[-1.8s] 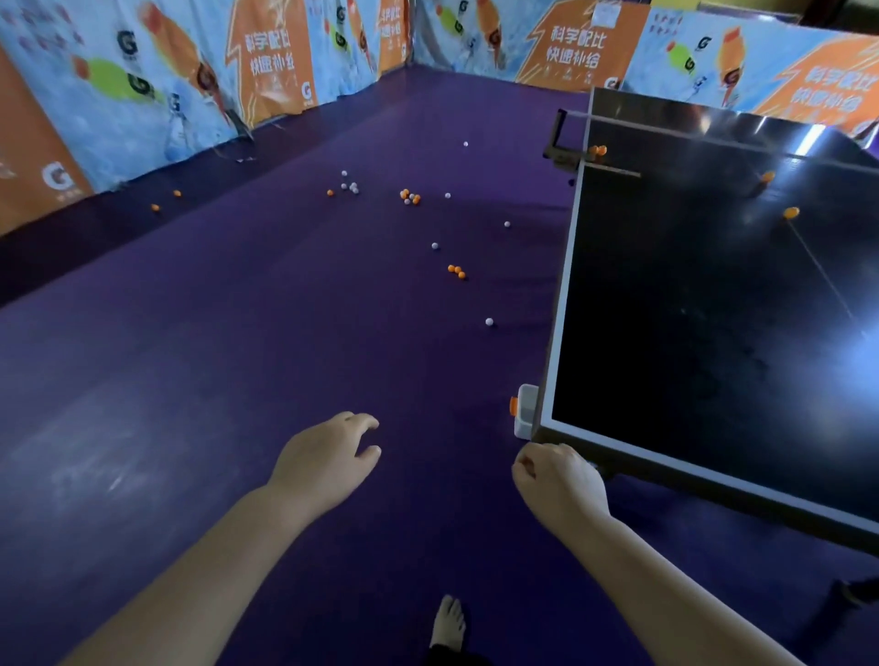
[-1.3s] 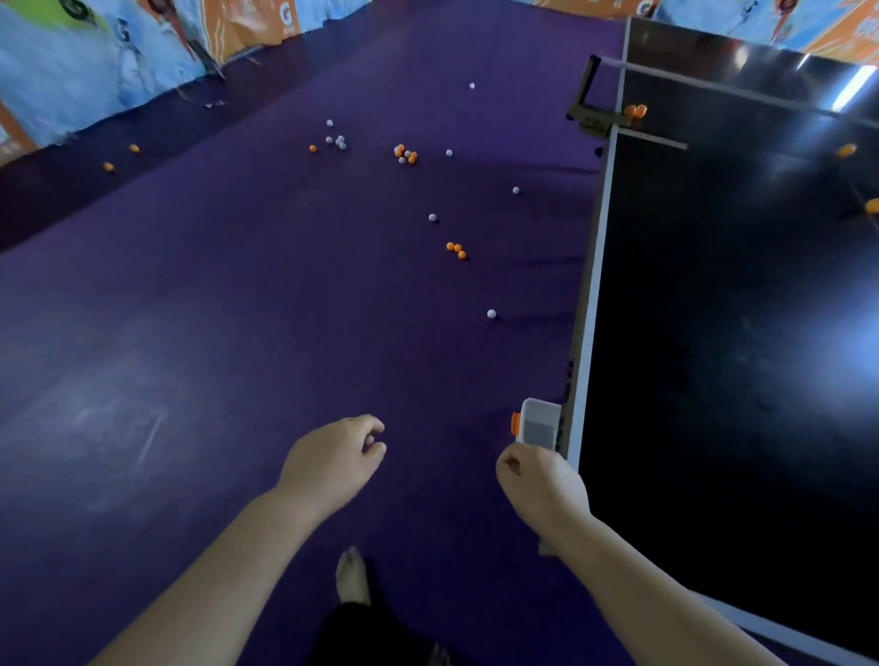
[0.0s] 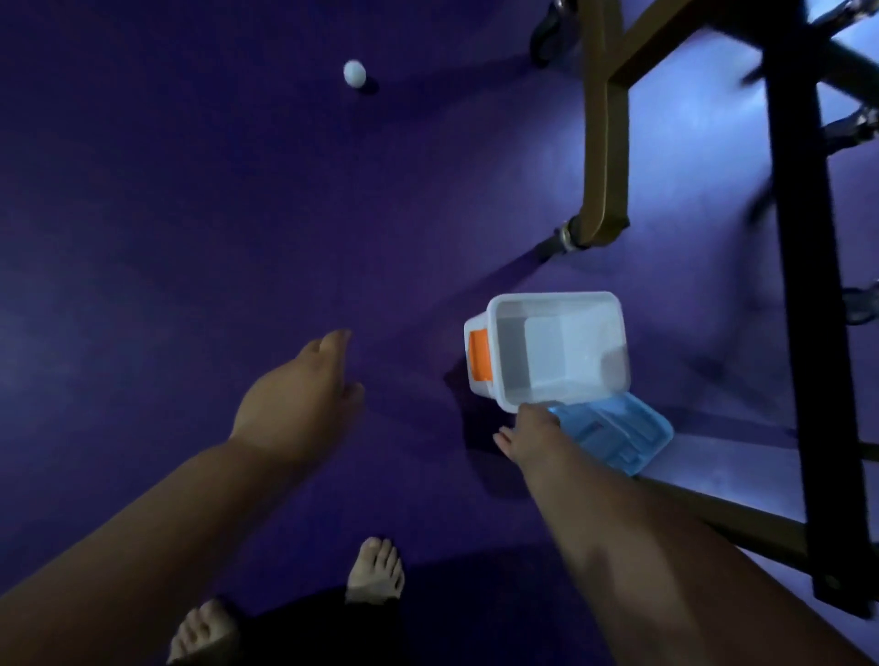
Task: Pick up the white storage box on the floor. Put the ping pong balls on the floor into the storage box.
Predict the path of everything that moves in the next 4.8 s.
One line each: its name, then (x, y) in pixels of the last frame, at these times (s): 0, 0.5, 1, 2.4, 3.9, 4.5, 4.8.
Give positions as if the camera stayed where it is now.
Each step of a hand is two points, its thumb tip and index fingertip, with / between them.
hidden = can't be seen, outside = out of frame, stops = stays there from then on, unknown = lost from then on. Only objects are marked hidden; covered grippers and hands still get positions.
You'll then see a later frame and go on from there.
white storage box with orange latches: (552, 350) (525, 348) (159, 226) hidden outside outside hidden
left hand: (359, 375)/(346, 323) (326, 397)/(308, 327) unknown
right hand: (517, 410)/(520, 411) (505, 415)/(509, 419) outside unknown

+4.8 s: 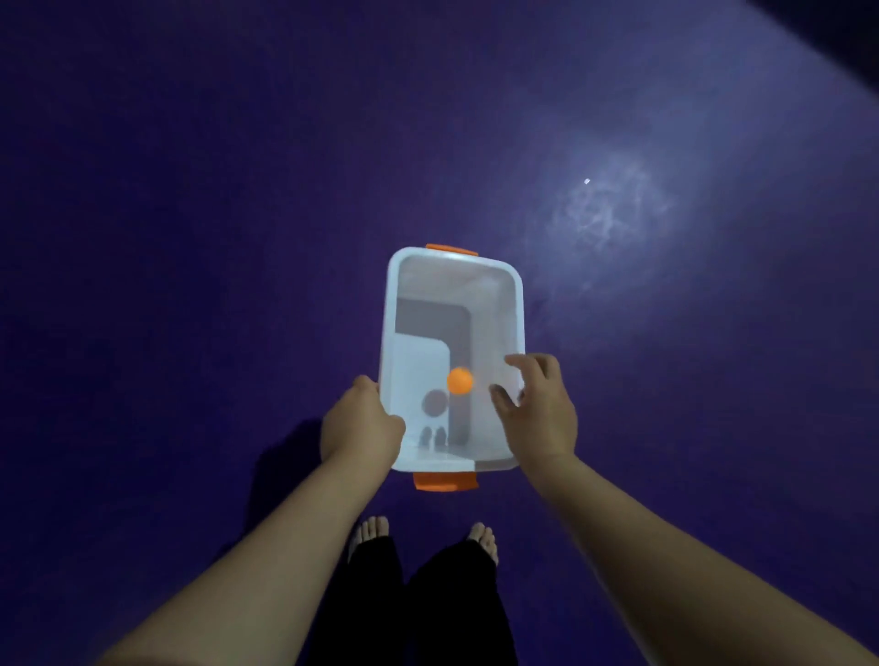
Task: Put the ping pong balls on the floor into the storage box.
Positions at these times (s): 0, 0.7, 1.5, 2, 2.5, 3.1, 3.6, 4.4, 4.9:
white storage box with orange latches: (452, 360) outside hidden outside outside outside outside outside outside
orange ping pong ball: (460, 380) outside outside outside outside outside outside outside outside
left hand: (381, 415)/(375, 401) outside outside outside outside outside outside outside outside
right hand: (493, 386)/(506, 357) outside unknown

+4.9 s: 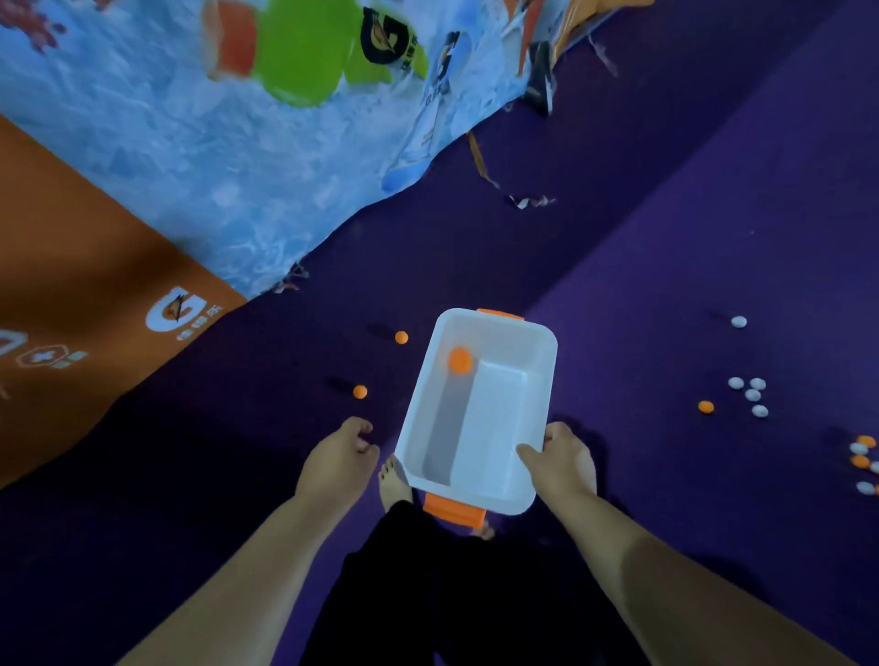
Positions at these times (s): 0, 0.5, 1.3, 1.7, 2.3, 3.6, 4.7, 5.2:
white storage box with orange latches: (478, 411) (456, 350) (469, 342) (466, 340) (483, 333) (813, 364) outside (777, 315)
orange ping pong ball: (460, 360) (434, 310) (442, 313) (443, 317) (484, 322) hidden hidden hidden
orange ping pong ball: (360, 391) (360, 391) (422, 346) (445, 354) (472, 351) hidden hidden hidden
orange ping pong ball: (401, 336) (401, 336) (401, 336) (418, 330) (451, 316) hidden hidden hidden
left hand: (367, 443)/(367, 423) (373, 387)/(370, 378) (428, 345)/(423, 337) (404, 332)/(405, 319) (461, 314)/(454, 306) (777, 322)/(763, 319) (878, 277)/(874, 274) (748, 308)/(739, 304)
right hand: (525, 444)/(538, 443) (478, 367)/(482, 365) (478, 363)/(480, 364) (481, 359)/(481, 362) (498, 350)/(499, 350) (864, 436)/(859, 432) outside (828, 383)/(816, 379)

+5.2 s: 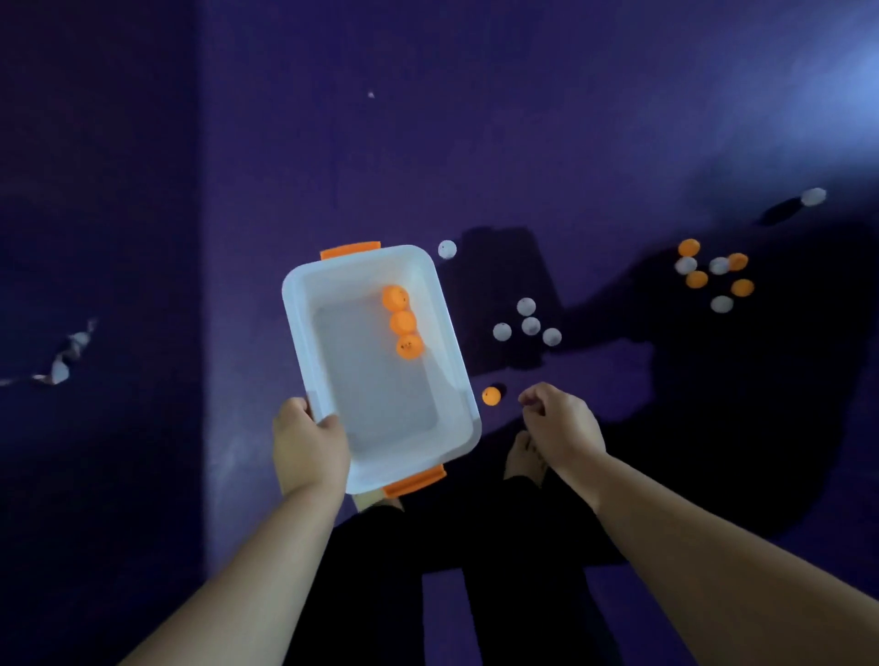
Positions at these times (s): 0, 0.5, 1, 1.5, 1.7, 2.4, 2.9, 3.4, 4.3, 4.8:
white storage box with orange latches: (382, 368) (394, 346) (390, 318) (393, 331) stops
orange ping pong ball: (490, 395) (485, 394) (467, 341) (449, 282) (449, 291) (403, 377) (403, 377) hidden hidden hidden
white ping pong ball: (446, 249) (446, 249) (446, 249) (446, 249) (446, 249) (442, 255) (437, 258) (389, 313) hidden hidden
white ping pong ball: (503, 331) (503, 331) (503, 331) (503, 331) (503, 331) (503, 331) (503, 331) (498, 335) (386, 359) (386, 359)
left hand: (323, 417)/(312, 412) (358, 387)/(354, 383) (353, 354)/(349, 352) (347, 281)/(318, 259) (347, 275)/(329, 250) (348, 301)/(347, 278) (352, 300)/(355, 279) (371, 290)/(376, 271) (394, 290)/(406, 276) (436, 286)/(443, 272)
right hand: (536, 402)/(521, 397) (482, 399)/(481, 381) (470, 380)/(464, 359) (446, 286)/(448, 278) (445, 285)/(446, 274) (446, 268)/(432, 247) (430, 271)/(433, 260) (480, 332)/(482, 314) (531, 289)/(526, 290) (534, 351)/(541, 328)

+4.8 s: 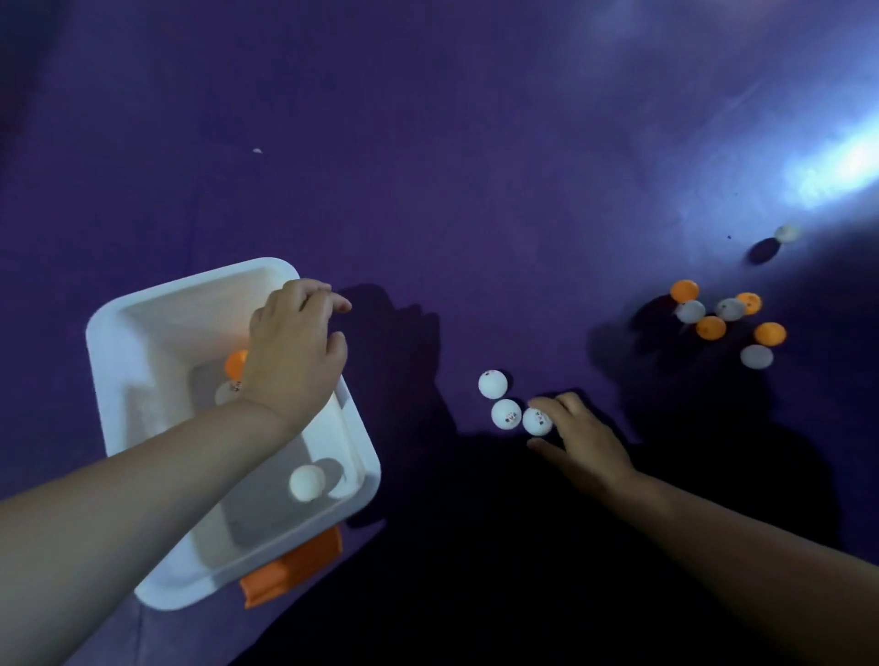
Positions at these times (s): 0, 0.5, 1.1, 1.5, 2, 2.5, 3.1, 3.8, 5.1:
white storage box with orange latches: (231, 428) (231, 428) (231, 428) (231, 428) (306, 413) (454, 401) (584, 345) (608, 244) (603, 243)
white ping pong ball: (537, 420) (539, 422) (334, 383) hidden hidden hidden hidden hidden hidden
white ping pong ball: (505, 413) (505, 413) (286, 359) hidden hidden hidden hidden hidden hidden
white ping pong ball: (492, 383) (492, 383) (492, 383) (465, 366) (416, 335) hidden hidden hidden hidden
left hand: (329, 334)/(341, 309) (329, 334)/(346, 315) (183, 342)/(201, 306) (130, 378)/(103, 303) (194, 328)/(181, 260) (345, 299)/(349, 230) (515, 317)/(504, 291) (561, 209)/(551, 202) (703, 317)/(703, 301)
right hand: (525, 443)/(527, 409) (499, 420)/(519, 401) (252, 396)/(277, 348) (458, 374)/(457, 337) (390, 344)/(402, 306) (519, 381)/(535, 308) (646, 333)/(660, 284) (662, 237)/(668, 205) (723, 333)/(734, 305)

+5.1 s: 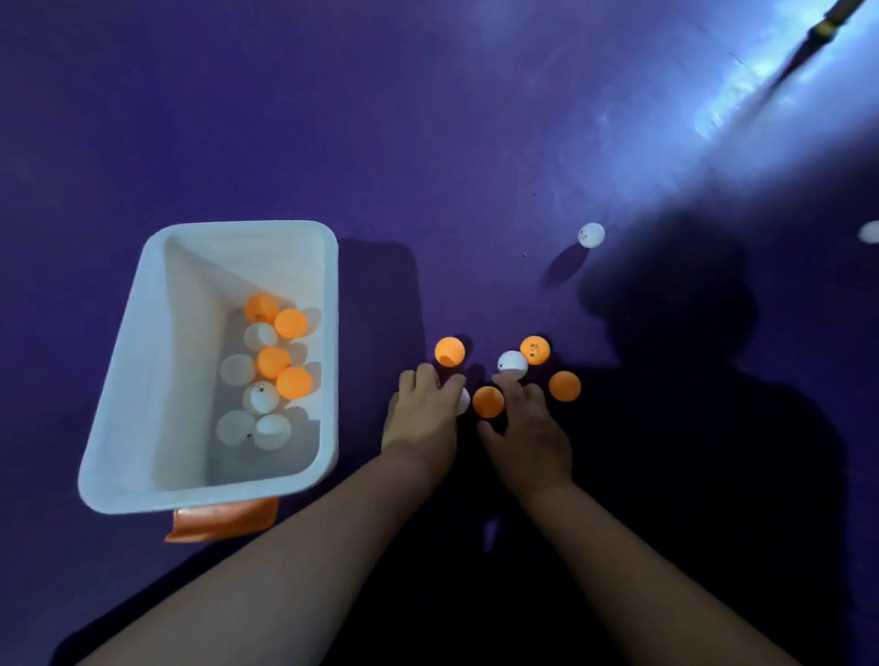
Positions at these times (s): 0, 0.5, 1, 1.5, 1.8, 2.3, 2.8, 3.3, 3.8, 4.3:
white storage box with orange latches: (216, 364) (216, 364) (216, 364) (216, 364) (216, 364) (216, 364) (216, 364) (216, 364) (216, 364) (299, 337)
white ping pong ball: (461, 401) (405, 330) hidden hidden hidden hidden hidden hidden hidden hidden
orange ping pong ball: (488, 401) (468, 333) (240, 324) (240, 324) (240, 324) (240, 324) (240, 324) hidden hidden hidden
orange ping pong ball: (449, 352) (449, 352) (449, 352) (449, 352) (459, 337) (399, 328) (322, 317) (218, 302) (138, 323) hidden
orange ping pong ball: (564, 386) (564, 386) (564, 386) (564, 386) (565, 384) (515, 370) (450, 351) (360, 324) (268, 302) (335, 295)
orange ping pong ball: (534, 350) (534, 350) (534, 350) (534, 350) (534, 350) (534, 350) (533, 353) (315, 296) hidden hidden
white ping pong ball: (512, 364) (512, 364) (512, 364) (512, 364) (512, 364) (512, 364) (503, 365) (261, 269) hidden hidden
left hand: (454, 401)/(458, 373) (412, 330)/(375, 284) (172, 377)/(140, 334) (426, 343)/(442, 323) (465, 363)/(482, 326) (477, 358)/(484, 357) (507, 353)/(496, 356) (272, 288)/(250, 243) (126, 321)/(148, 284) (189, 324)/(181, 299)
right hand: (483, 417)/(495, 372) (436, 327)/(456, 324) (287, 269)/(271, 276) (564, 368)/(557, 357) (558, 377)/(572, 360) (575, 368)/(573, 365) (528, 348)/(538, 347) (312, 297)/(321, 284) (252, 305)/(249, 262) (381, 331)/(361, 292)

